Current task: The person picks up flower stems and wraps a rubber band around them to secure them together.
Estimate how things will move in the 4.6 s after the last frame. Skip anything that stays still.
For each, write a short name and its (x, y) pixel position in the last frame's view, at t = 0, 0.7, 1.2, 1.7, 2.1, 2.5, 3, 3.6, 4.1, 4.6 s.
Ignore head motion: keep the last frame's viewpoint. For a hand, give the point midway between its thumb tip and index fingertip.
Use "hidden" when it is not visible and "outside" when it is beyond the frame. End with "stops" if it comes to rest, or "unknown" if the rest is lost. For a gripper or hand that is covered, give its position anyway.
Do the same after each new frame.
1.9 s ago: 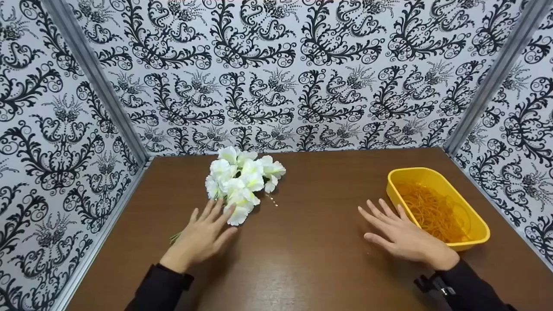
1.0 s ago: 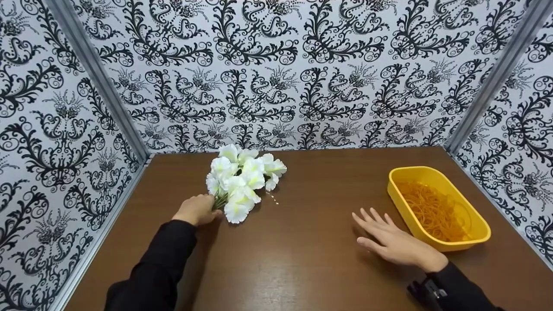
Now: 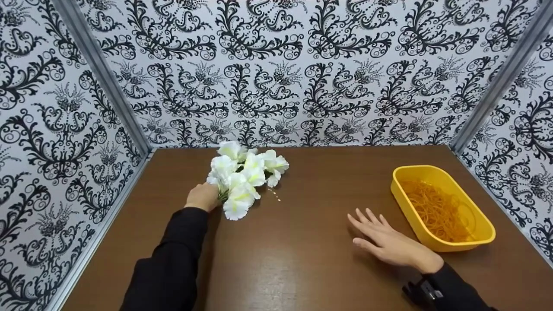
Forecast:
bunch of white flowers with green stems: (237, 181) (238, 179) (244, 172) (252, 169) (258, 171) (262, 169) (243, 180) (229, 178) (225, 176) (224, 176)
left hand: (219, 201) (240, 209) (259, 190) (280, 185) (288, 187) (284, 186) (267, 191) (254, 190) stops

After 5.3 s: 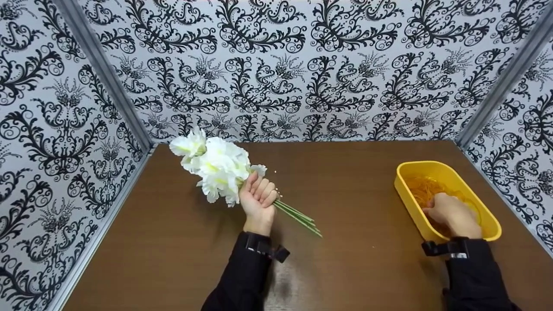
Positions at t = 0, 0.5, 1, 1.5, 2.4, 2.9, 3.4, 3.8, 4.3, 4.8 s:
yellow rubber band: hidden hidden hidden (399, 190) (365, 233) (348, 205) (333, 223) (321, 224) (317, 220) (309, 216)

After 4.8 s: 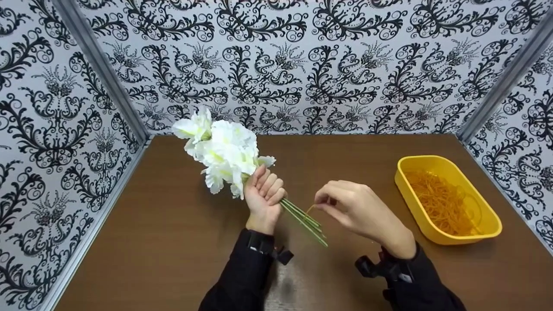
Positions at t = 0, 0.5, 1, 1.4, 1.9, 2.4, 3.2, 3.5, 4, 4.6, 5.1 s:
bunch of white flowers with green stems: (235, 161) (240, 160) (240, 158) (229, 159) (215, 164) (203, 169) (230, 157) (240, 159) (210, 164) (194, 166) (189, 163)
yellow rubber band: (308, 212) (305, 202) (311, 195) (298, 201) (283, 210) (286, 220) (316, 196) (311, 205) (287, 212) (285, 223) (285, 227)
left hand: (263, 179) (267, 179) (269, 180) (258, 177) (246, 177) (240, 178) (262, 179) (267, 181) (245, 180) (234, 180) (238, 181)
right hand: (318, 208) (315, 198) (327, 185) (313, 199) (286, 235) (306, 247) (336, 181) (320, 187) (282, 233) (295, 259) (294, 263)

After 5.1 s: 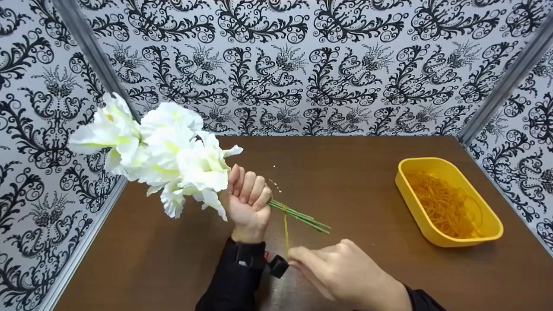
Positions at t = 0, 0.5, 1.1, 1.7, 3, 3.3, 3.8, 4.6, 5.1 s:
bunch of white flowers with green stems: (189, 165) (206, 155) (216, 161) (198, 168) (198, 158) (214, 152) (199, 166) (183, 171) (188, 164)
yellow rubber band: (286, 230) (308, 222) (302, 211) (279, 211) (295, 214) (304, 212) (287, 217) (287, 218) (299, 216)
left hand: (238, 183) (247, 184) (250, 184) (231, 181) (244, 181) (253, 183) (239, 184) (229, 184) (235, 185)
right hand: (295, 266) (337, 221) (311, 198) (277, 235) (312, 221) (318, 202) (281, 232) (300, 240) (326, 229)

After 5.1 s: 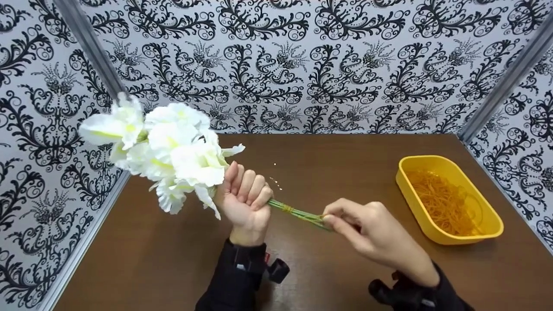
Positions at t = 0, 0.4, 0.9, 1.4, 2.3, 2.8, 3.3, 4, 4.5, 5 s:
bunch of white flowers with green stems: (189, 161) (188, 162) (178, 163) (185, 157) (204, 153) (219, 156) (209, 161) (207, 163) (209, 160) (221, 156)
left hand: (236, 182) (234, 182) (226, 182) (229, 180) (243, 179) (254, 181) (245, 179) (245, 179) (249, 179) (257, 178)
right hand: (327, 226) (331, 228) (338, 229) (341, 229) (321, 231) (311, 227) (312, 228) (307, 228) (303, 227) (301, 233)

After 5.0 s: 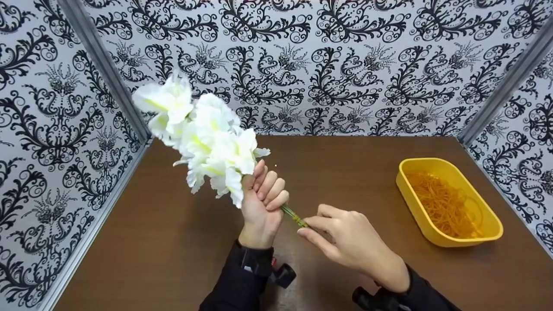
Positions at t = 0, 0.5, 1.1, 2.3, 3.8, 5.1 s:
bunch of white flowers with green stems: (223, 156) (254, 149) (299, 125) (320, 132) (314, 153) (310, 173)
yellow rubber band: (296, 219) (303, 228) (311, 214) (316, 212) (311, 218) (309, 224)
left hand: (259, 178) (284, 176) (316, 186) (322, 190) (313, 203) (312, 209)
right hand: (302, 234) (307, 243) (315, 230) (319, 225) (316, 229) (313, 239)

